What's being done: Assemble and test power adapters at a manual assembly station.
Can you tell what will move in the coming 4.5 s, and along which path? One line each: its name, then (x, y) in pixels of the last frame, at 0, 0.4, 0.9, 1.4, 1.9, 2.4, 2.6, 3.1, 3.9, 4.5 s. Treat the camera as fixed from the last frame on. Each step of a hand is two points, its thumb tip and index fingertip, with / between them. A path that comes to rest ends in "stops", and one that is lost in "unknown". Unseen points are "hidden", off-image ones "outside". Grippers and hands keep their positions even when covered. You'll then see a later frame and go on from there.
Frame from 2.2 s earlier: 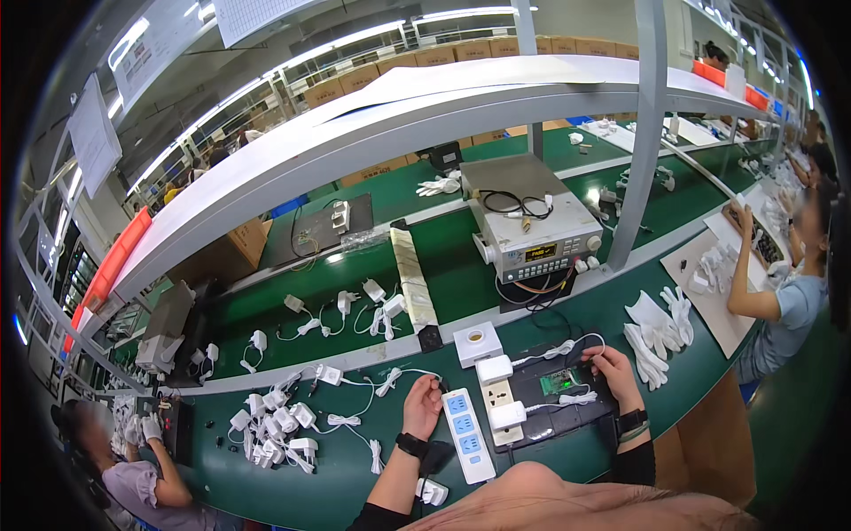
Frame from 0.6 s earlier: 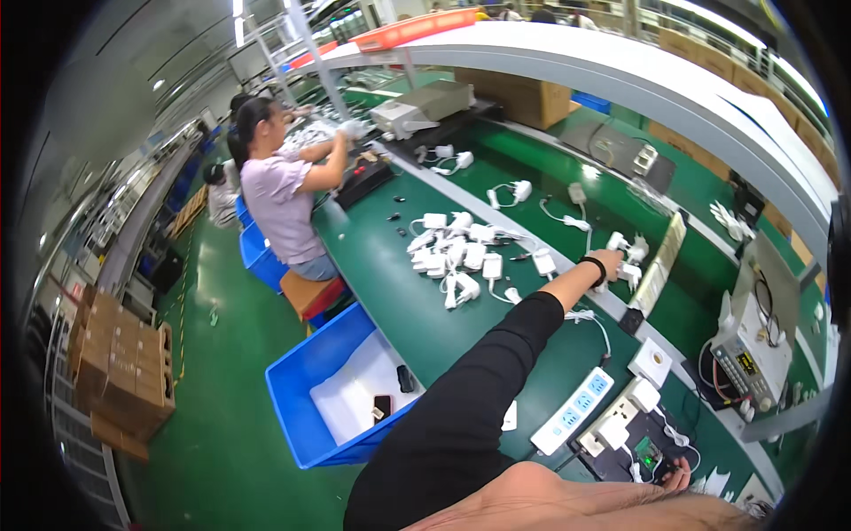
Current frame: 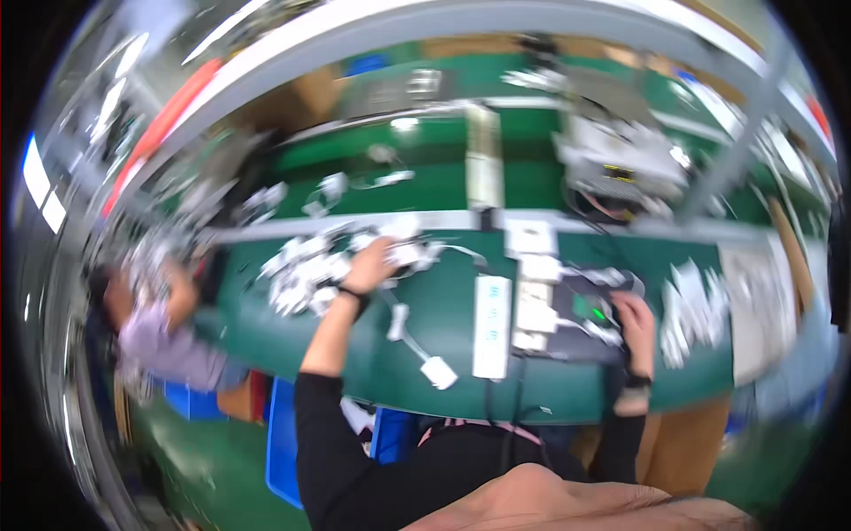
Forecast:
white power adapter with cable: (536, 317) (536, 317) (530, 297) (518, 140) (561, 187) (562, 218) (585, 211) (545, 202) (584, 191) (584, 191)
white power adapter with cable: (382, 154) (382, 154) (382, 154) (382, 154) (382, 154) (382, 154) (382, 154) (382, 154) (449, 159) (450, 157)
left hand: (395, 264)/(392, 242) (443, 294)/(456, 256) (511, 312)/(526, 279) (479, 154)/(475, 130) (509, 263)/(523, 254) (555, 230)/(558, 228) (569, 239)/(574, 237) (522, 155)/(517, 141) (446, 154)/(443, 147) (447, 176)/(443, 168)
right hand: (619, 306)/(616, 298) (607, 322)/(606, 308) (613, 304)/(610, 293) (601, 311)/(600, 298) (601, 312)/(600, 297) (596, 315)/(597, 301) (597, 315)/(599, 301) (601, 316)/(604, 302) (597, 319)/(600, 307) (602, 330)/(609, 310)

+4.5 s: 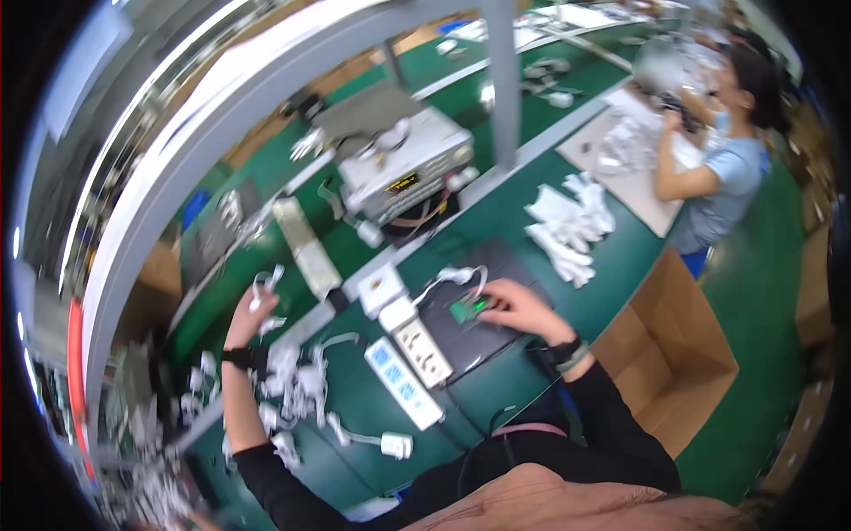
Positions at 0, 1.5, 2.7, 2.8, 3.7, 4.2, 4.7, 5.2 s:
white power adapter with cable: (396, 315) (396, 315) (288, 226) (290, 231) (335, 263) stops
white power adapter with cable: (261, 291) (423, 356) (433, 359) (432, 359) (423, 360) (423, 360) (423, 360) (340, 295)
white power adapter with cable: hidden (307, 384) (307, 384) (307, 384) (323, 387) (366, 300) (403, 314) (394, 318)
left hand: (274, 302)/(269, 296) (440, 362)/(429, 348) (281, 254)/(269, 237) (280, 267)/(268, 248) (346, 390)/(334, 362) (376, 303)/(367, 290) (415, 326)/(404, 302) (348, 316)/(341, 282)
right hand: (486, 314)/(477, 295) (489, 305)/(478, 290) (475, 309)/(464, 298) (477, 309)/(465, 297) (461, 352)/(442, 296) (512, 316)/(506, 326) (490, 296)/(478, 289) (474, 296)/(464, 286)

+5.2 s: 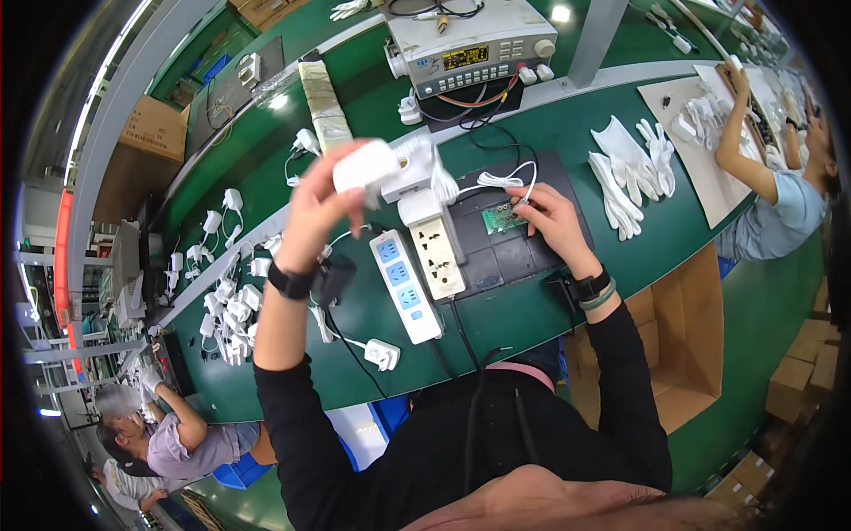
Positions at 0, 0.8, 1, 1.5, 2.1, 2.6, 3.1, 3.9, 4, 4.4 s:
white power adapter with cable: (364, 166) (357, 92) (357, 92) (357, 92) (357, 92) (357, 92) hidden hidden hidden hidden
white power adapter with cable: (420, 206) (424, 209) (424, 207) (418, 208) (418, 208) (417, 207) (314, 100) (356, 86) stops
white power adapter with cable: (306, 141) (311, 151) (297, 161) (379, 265) (450, 267) (441, 266) (445, 266) (437, 267) stops
white power adapter with cable: (294, 239) (294, 239) (294, 239) (294, 239) (294, 239) (294, 239) (298, 248) (304, 263) (320, 289) (348, 190)
left hand: (368, 194)/(369, 151) (315, 158)/(312, 140) (300, 174)/(289, 154) (397, 291)/(396, 240) (461, 284)/(459, 249) (422, 222)/(418, 191) (329, 122)/(317, 93) (316, 281)/(308, 244) (343, 319)/(346, 261) (383, 205)/(375, 166)
right hand: (519, 209)/(510, 194) (511, 221)/(512, 207) (524, 222)/(525, 207) (454, 332)/(442, 286) (562, 260)/(555, 248) (537, 210)/(525, 194) (526, 218)/(515, 206) (523, 234)/(516, 198) (482, 266)/(477, 201) (517, 289)/(505, 285)

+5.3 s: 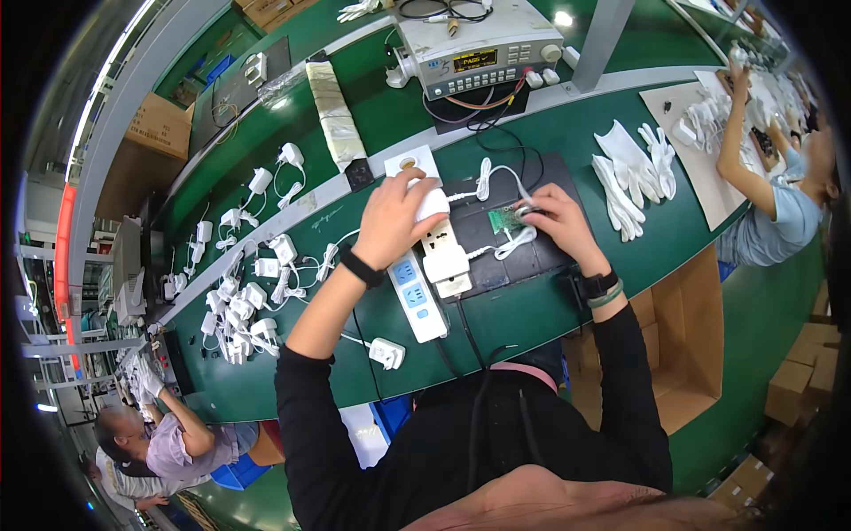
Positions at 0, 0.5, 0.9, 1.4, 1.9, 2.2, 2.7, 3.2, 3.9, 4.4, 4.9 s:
white power adapter with cable: (445, 264) (351, 174) (371, 78) (401, 68) hidden hidden hidden hidden hidden hidden hidden
white power adapter with cable: (431, 203) (429, 205) (428, 205) (425, 208) (428, 206) (428, 206) (428, 206) (428, 206) (432, 205) (389, 142) (366, 67)
white power adapter with cable: (291, 155) (291, 155) (296, 161) (298, 165) (336, 207) (406, 319) (420, 272) (455, 271) (445, 265) (445, 268) (451, 270)
white power adapter with cable: (261, 181) (261, 181) (261, 181) (261, 181) (261, 181) (261, 181) (261, 181) (261, 181) (261, 181) (261, 181) (316, 134)
left hand: (440, 216)/(430, 182) (354, 199)/(356, 144) (345, 95)/(340, 68) (305, 157)/(305, 154) (328, 166)/(329, 181) (453, 280)/(443, 286) (442, 256)/(438, 267) (484, 263)/(482, 255) (427, 219)/(428, 190) (362, 152)/(373, 141) (316, 130)/(318, 118)
right hand: (532, 219)/(523, 196) (524, 206)/(516, 187) (516, 221)/(512, 212) (512, 224)/(510, 214) (536, 219)/(540, 189) (451, 309)/(446, 243) (562, 328)/(552, 313) (581, 264)/(573, 252) (533, 213)/(527, 200) (520, 216)/(513, 201) (517, 225)/(510, 208)

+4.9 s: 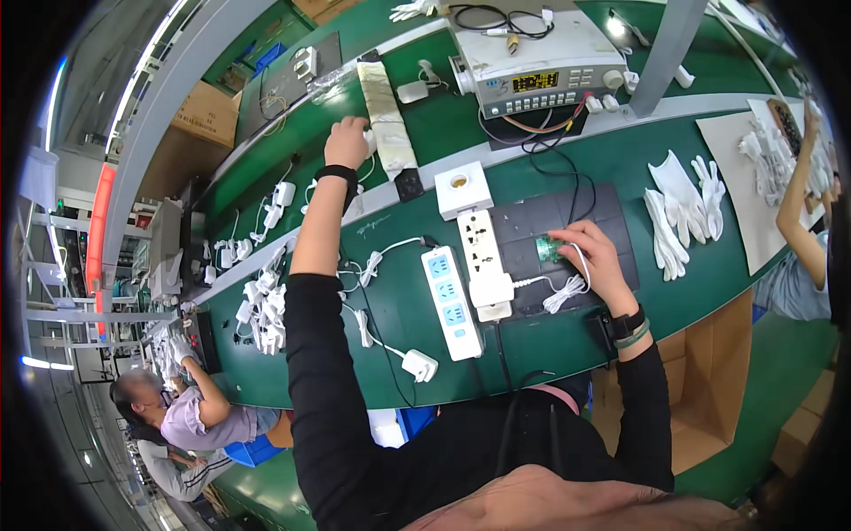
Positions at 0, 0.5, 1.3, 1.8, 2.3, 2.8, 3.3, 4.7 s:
white power adapter with cable: (491, 289) (488, 283) (491, 286) (491, 286) (486, 284) (371, 84) (449, 118) (449, 118)
white power adapter with cable: (364, 141) (360, 177) (436, 213) (478, 228) stops
white power adapter with cable: (325, 204) (325, 204) (325, 204) (325, 204) (325, 204) (325, 204) (351, 158) (494, 291)
left hand: (365, 133)/(368, 121) (357, 170)/(367, 152) (458, 226)/(449, 193) (492, 240)/(485, 205) (476, 299)/(486, 254) (372, 106)/(354, 80) (371, 158)/(366, 155) (492, 282)/(505, 277)
right hand: (561, 253)/(555, 235) (562, 251)/(556, 231) (570, 312)/(559, 305) (612, 259)/(602, 228) (581, 244)/(574, 224) (562, 249)/(555, 229) (563, 251)/(560, 228) (596, 259)/(590, 243)

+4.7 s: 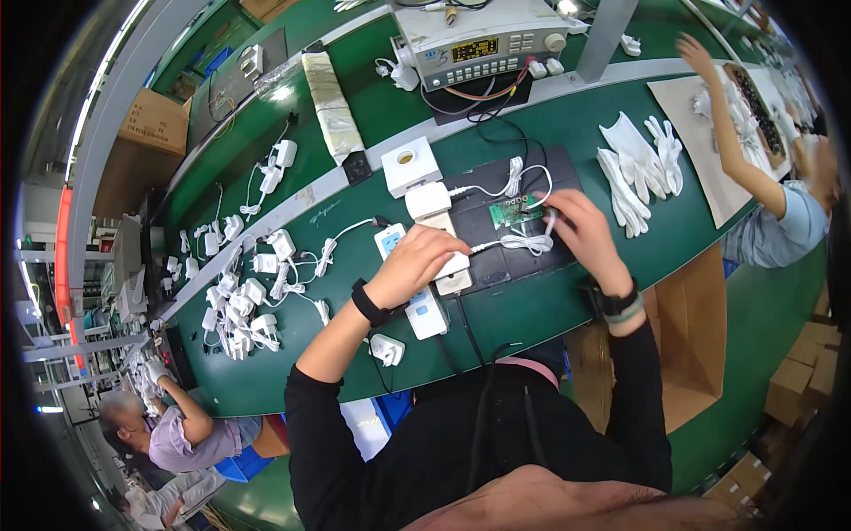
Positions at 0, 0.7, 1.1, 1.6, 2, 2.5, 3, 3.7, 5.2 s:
white power adapter with cable: (285, 153) (285, 153) (285, 153) (285, 153) (285, 153) (285, 153) (285, 153) (310, 150) (365, 283)
left hand: (449, 255)/(462, 250) (442, 254)/(460, 247) (439, 254)/(454, 242) (440, 255)/(454, 241) (440, 255)/(453, 242) (439, 257)/(452, 241) (440, 256)/(452, 242) (314, 138)/(302, 129) (387, 231)/(392, 214)
right hand: (554, 223)/(546, 207) (532, 215)/(536, 198) (536, 216)/(537, 197) (524, 221)/(525, 203) (523, 220)/(525, 202) (525, 218)/(523, 201) (523, 210)/(524, 202) stops

